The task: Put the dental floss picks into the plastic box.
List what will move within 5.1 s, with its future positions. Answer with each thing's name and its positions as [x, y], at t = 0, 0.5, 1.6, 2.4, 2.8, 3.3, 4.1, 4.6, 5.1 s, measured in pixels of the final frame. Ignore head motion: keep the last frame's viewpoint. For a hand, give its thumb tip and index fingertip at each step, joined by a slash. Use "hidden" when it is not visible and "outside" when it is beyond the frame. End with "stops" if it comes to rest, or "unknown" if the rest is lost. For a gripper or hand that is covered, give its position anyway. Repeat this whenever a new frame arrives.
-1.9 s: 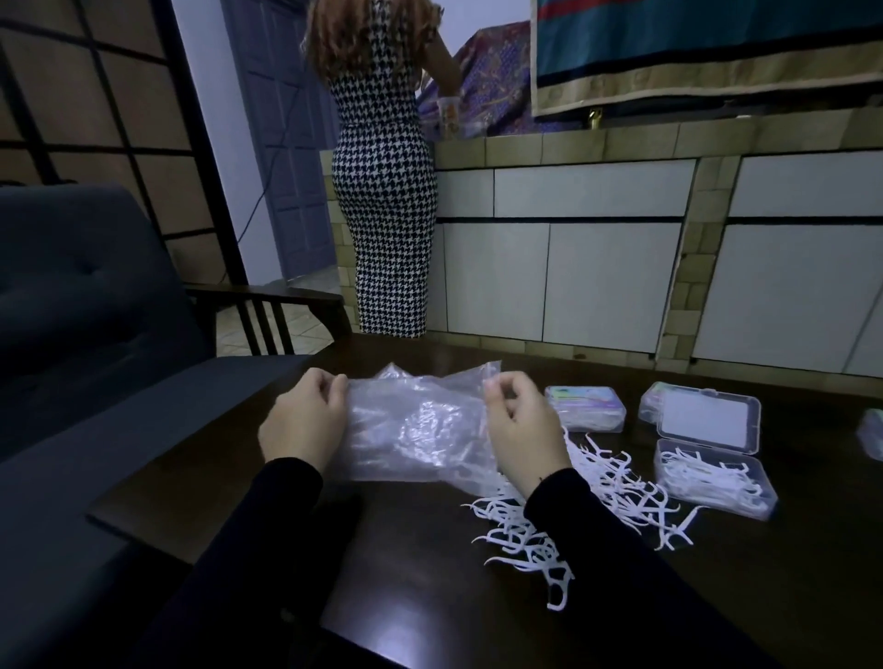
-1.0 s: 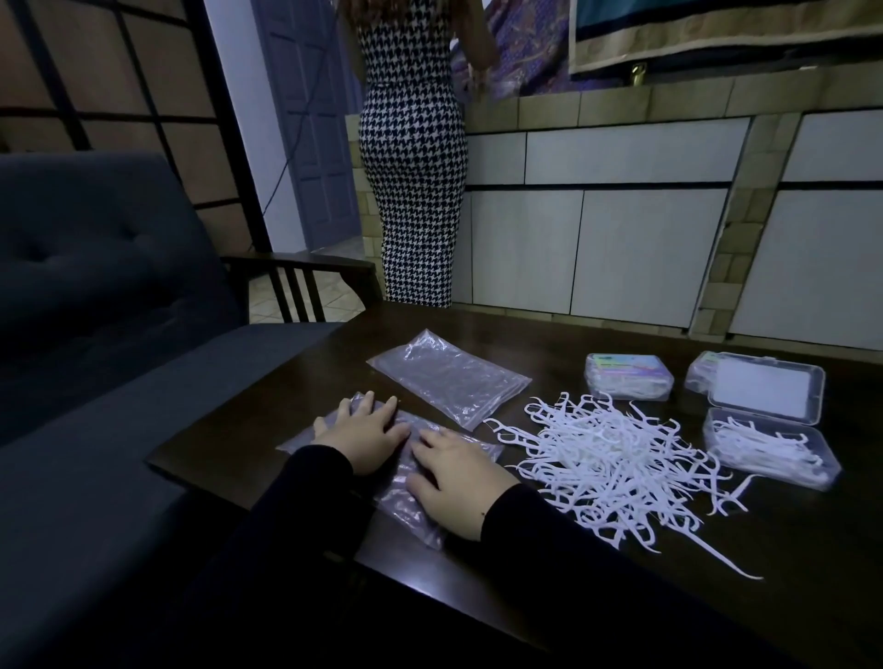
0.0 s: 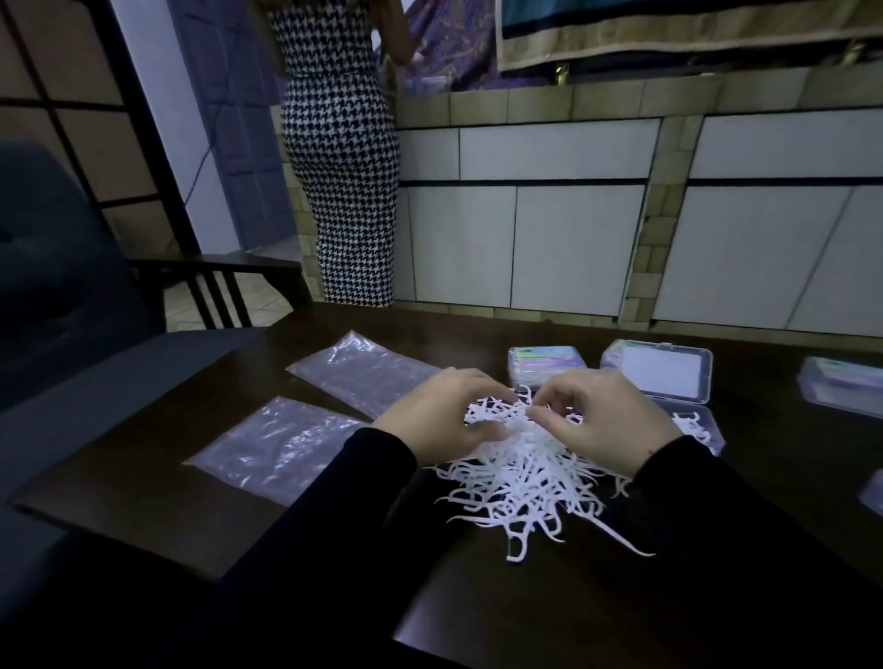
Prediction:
small bunch of white floss picks: hidden hidden hidden [523, 383] [547, 334] [606, 307] [632, 337] [661, 387] [653, 398]
small bunch of white floss picks: hidden hidden hidden [600, 422] [617, 385] [670, 367] [659, 414] hidden hidden
left hand: [509, 427]/[520, 397] [520, 435]/[547, 411] [540, 438]/[532, 422] [531, 382]/[522, 390] [541, 352]/[540, 362] [602, 317]/[607, 329] [629, 341]/[632, 347] [675, 383]/[669, 392] [673, 397]/[651, 371]
right hand: [521, 409]/[531, 415] [522, 451]/[571, 449] [566, 443]/[566, 420] [581, 414]/[592, 415] [619, 390]/[631, 405] [691, 367]/[686, 359] [673, 395]/[666, 399] [676, 444]/[678, 385] [677, 446]/[680, 388]

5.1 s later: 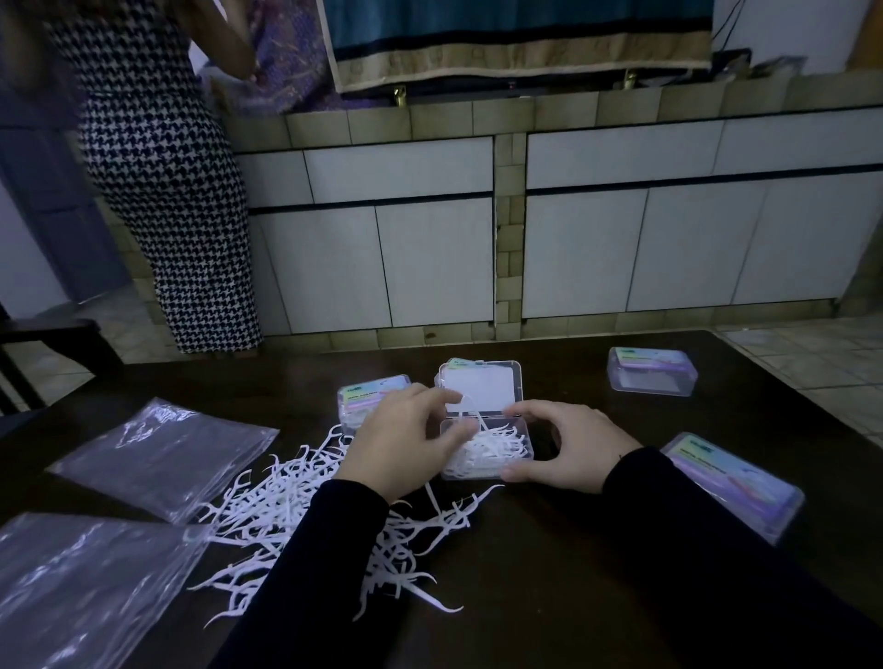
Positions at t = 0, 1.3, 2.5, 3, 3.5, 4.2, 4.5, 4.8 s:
small bunch of white floss picks: [466, 422] [434, 400] [471, 441] hidden hidden hidden hidden hidden
left hand: [479, 419]/[465, 393] [440, 383]/[444, 384] [467, 430]/[454, 439] [487, 440]/[490, 436] [480, 424]/[478, 425] [242, 448]/[241, 460] [222, 520]/[229, 479] [189, 530]/[208, 485]
right hand: [495, 467]/[500, 402] [492, 471]/[496, 406] [492, 473]/[492, 405] [490, 474]/[491, 407] [485, 473]/[491, 405] [346, 470]/[349, 442] [274, 444]/[268, 431] [280, 456]/[276, 441]

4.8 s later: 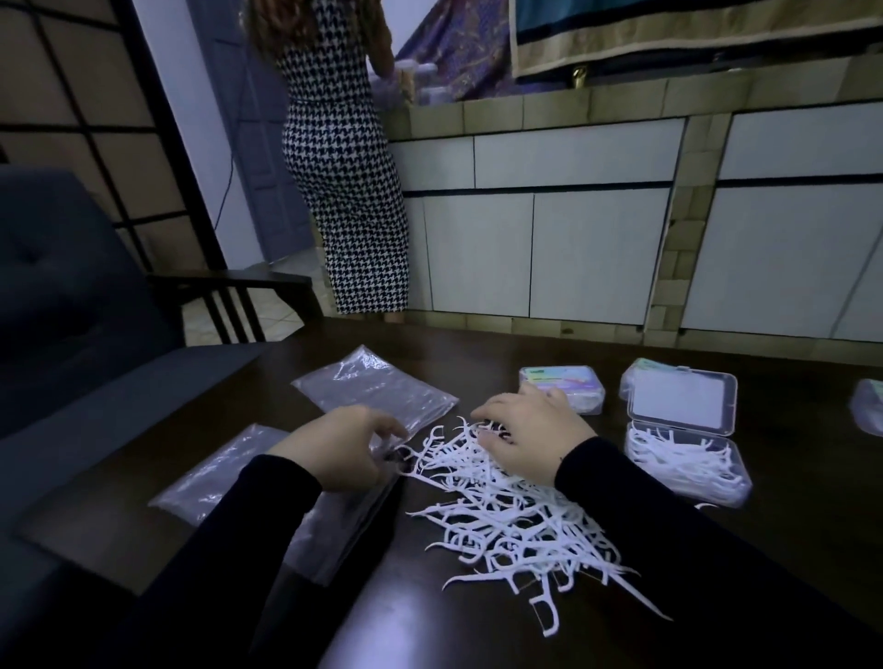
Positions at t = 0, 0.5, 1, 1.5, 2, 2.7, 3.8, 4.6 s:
small bunch of white floss picks: hidden hidden hidden hidden [472, 438] [510, 389] [541, 381] [624, 357]
small bunch of white floss picks: hidden hidden hidden hidden [517, 450] [553, 430] [631, 387] [695, 434]
left hand: [401, 465]/[412, 431] [429, 477]/[456, 452] [447, 469]/[492, 449] [473, 462]/[488, 455] [462, 427]/[475, 427] [494, 377]/[503, 365] [513, 365]/[525, 354] [595, 349]/[603, 338]
right hand: [478, 420]/[468, 406] [487, 426]/[489, 430] [482, 445]/[532, 442] [501, 479]/[503, 440] [505, 456]/[519, 445] [545, 435]/[553, 438] [618, 399]/[629, 416] [706, 421]/[706, 418]

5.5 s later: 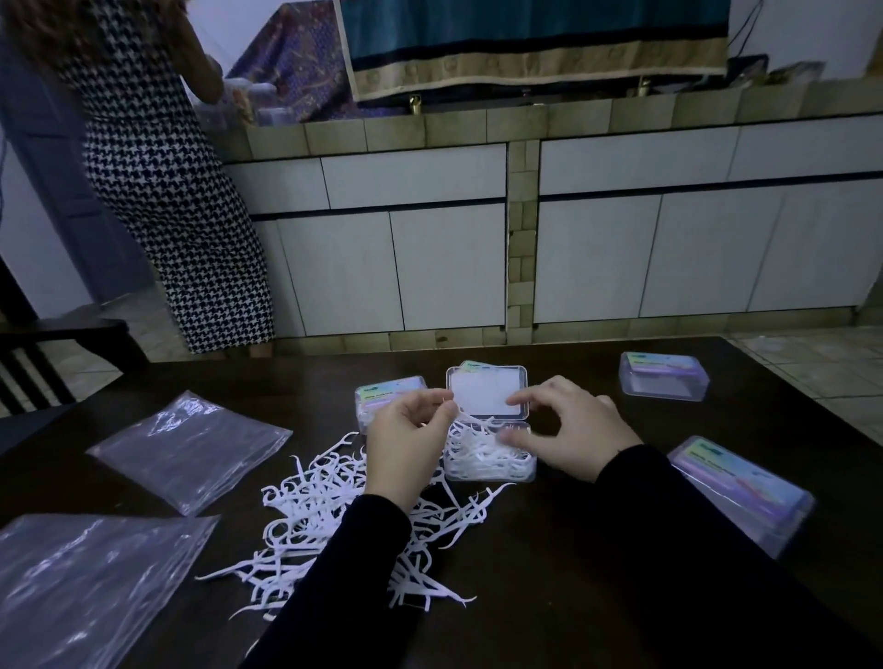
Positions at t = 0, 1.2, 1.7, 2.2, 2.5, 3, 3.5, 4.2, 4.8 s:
clear hinged plastic box with floss picks: [488, 439] [490, 431] [489, 439] [490, 437] [488, 414] [490, 438] [489, 438] [474, 436] [474, 436]
left hand: [454, 401]/[453, 393] [515, 444]/[522, 432] [445, 415]/[448, 421] [472, 413]/[469, 418] [541, 455]/[551, 439] [488, 441]/[484, 428] [476, 421]/[478, 423] [308, 461]/[316, 448] [349, 465]/[342, 464]
right hand: [490, 426]/[502, 393] [495, 463]/[499, 407] [493, 469]/[499, 409] [493, 467]/[499, 406] [513, 460]/[503, 407] [493, 466]/[499, 405] [491, 469]/[501, 397] [392, 429]/[414, 422] [382, 454]/[409, 447]

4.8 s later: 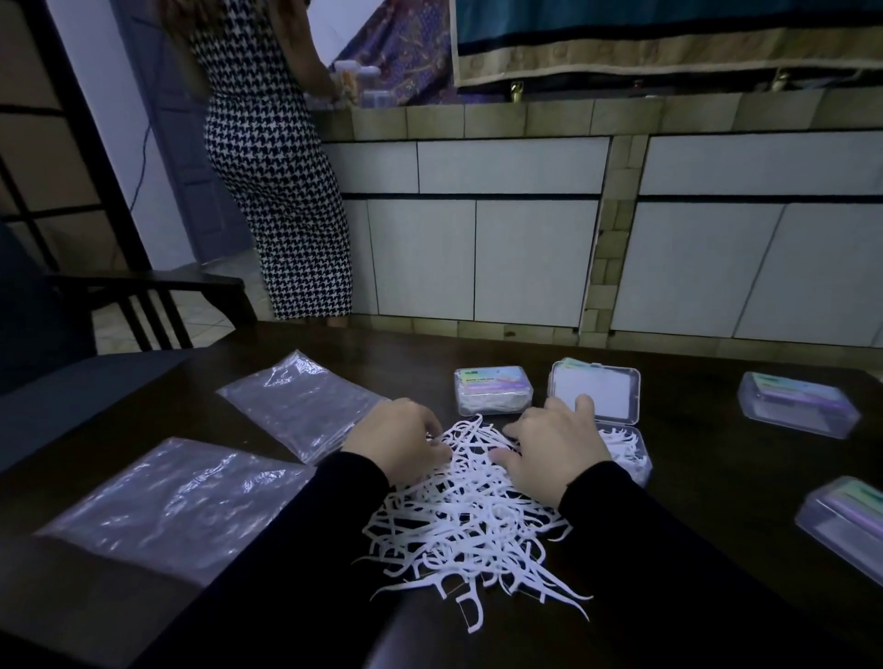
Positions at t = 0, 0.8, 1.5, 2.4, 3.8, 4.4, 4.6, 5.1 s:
clear hinged plastic box with floss picks: [607, 432] [607, 432] [607, 432] [607, 439] [606, 412] [602, 436] stops
small bunch of white floss picks: hidden hidden [477, 365] [564, 416] hidden hidden hidden hidden
small bunch of white floss picks: hidden hidden [560, 392] [600, 435] hidden hidden hidden hidden
left hand: [452, 443]/[443, 440] [437, 413]/[438, 418] [462, 374]/[463, 374] [556, 406]/[552, 409] [650, 457]/[654, 447] [557, 420]/[557, 427] [556, 424]/[554, 426] [565, 443]/[556, 421]
right hand: [487, 438]/[509, 435] [507, 416]/[506, 436] [584, 386]/[572, 381] [597, 454]/[620, 399] [615, 469]/[610, 413] [602, 468]/[612, 409] stops

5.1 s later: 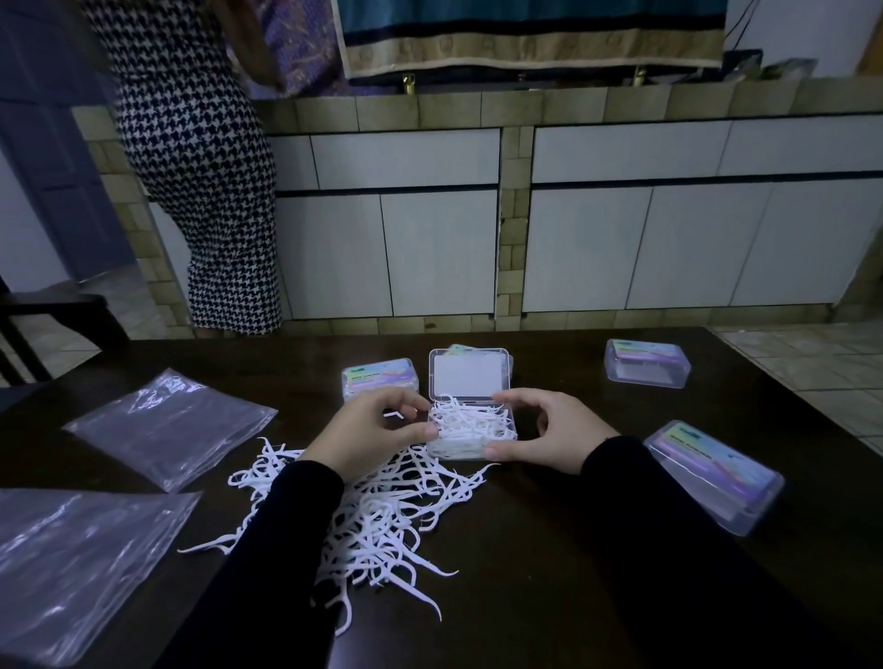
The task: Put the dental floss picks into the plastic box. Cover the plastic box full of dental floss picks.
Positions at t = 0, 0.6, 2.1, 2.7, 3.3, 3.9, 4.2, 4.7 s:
empty clear plastic box with label: [715, 475] [715, 475] [715, 475] [715, 475] [715, 475] [687, 464] [590, 464] [558, 456]
left hand: [441, 428]/[435, 407] [457, 382]/[430, 326] [490, 426]/[481, 422] [466, 419]/[475, 406] [475, 427]/[479, 393] [671, 479]/[678, 440] [587, 474]/[572, 454] [570, 478]/[542, 419]
right hand: [478, 446]/[490, 387] [484, 451]/[515, 357] [486, 433]/[496, 377] [486, 433]/[500, 372] [499, 433]/[508, 374] [659, 477]/[698, 420] [581, 501]/[580, 423] [552, 495]/[546, 425]

